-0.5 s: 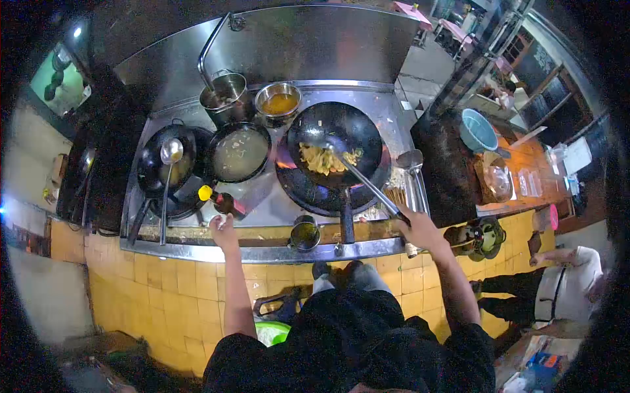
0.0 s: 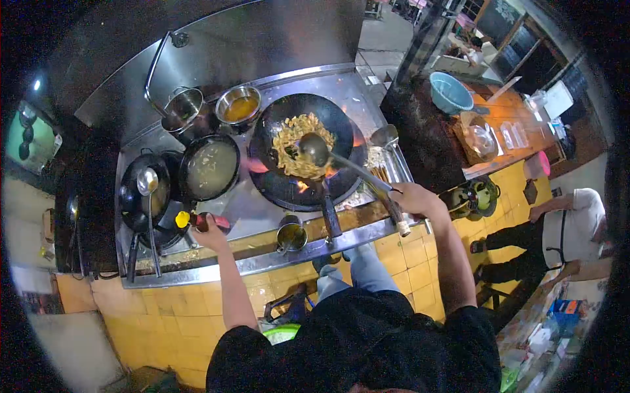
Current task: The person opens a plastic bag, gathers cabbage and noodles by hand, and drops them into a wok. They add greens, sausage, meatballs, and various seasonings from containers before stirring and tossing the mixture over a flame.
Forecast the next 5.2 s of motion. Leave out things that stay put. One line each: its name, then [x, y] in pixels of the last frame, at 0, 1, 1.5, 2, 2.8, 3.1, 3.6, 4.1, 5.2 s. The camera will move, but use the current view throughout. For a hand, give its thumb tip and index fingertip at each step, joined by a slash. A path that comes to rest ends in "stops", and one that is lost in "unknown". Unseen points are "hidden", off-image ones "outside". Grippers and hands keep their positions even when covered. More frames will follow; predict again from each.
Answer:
black wok with handle: [302, 151] [302, 151] [302, 151] [302, 151] [318, 167] [312, 158] [314, 159] [306, 151] [310, 143]
long metal ladle: [354, 169] [336, 158] [346, 164] [371, 156] [362, 169] [359, 175] [359, 182] [365, 166] [517, 207]
sauce bottle with yellow cap: [205, 222] [220, 138] [218, 215] [223, 229] stops
left hand: [210, 213]/[194, 222] [253, 136]/[248, 131] [216, 198]/[207, 200] [236, 227]/[215, 245] [381, 197]/[382, 203] [380, 235]/[381, 239] [376, 232]/[375, 243] [343, 219]/[343, 226] [385, 234]/[384, 238]
right hand: [392, 194]/[392, 194] [377, 193]/[378, 186] [393, 191]/[392, 186] [406, 183]/[406, 181] [426, 188]/[410, 170] [425, 203]/[409, 185] [417, 213]/[403, 198] [414, 212]/[408, 190] [501, 260]/[503, 253]

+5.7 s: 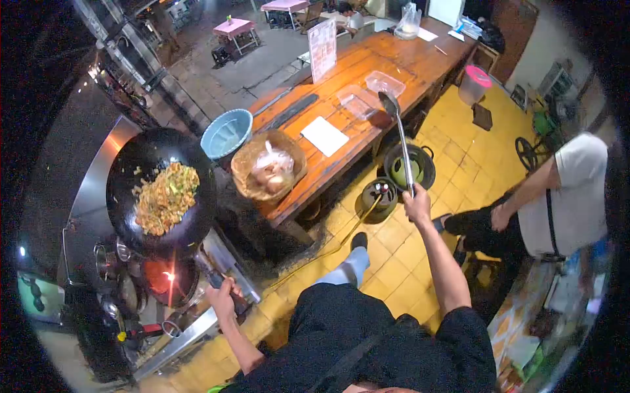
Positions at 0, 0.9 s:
black wok with handle: [160, 194] [308, 101]
long metal ladle: [403, 145] [350, 91]
left hand: [229, 279]/[225, 280] [377, 166]/[372, 167]
right hand: [406, 193]/[408, 188] [414, 116]/[404, 102]

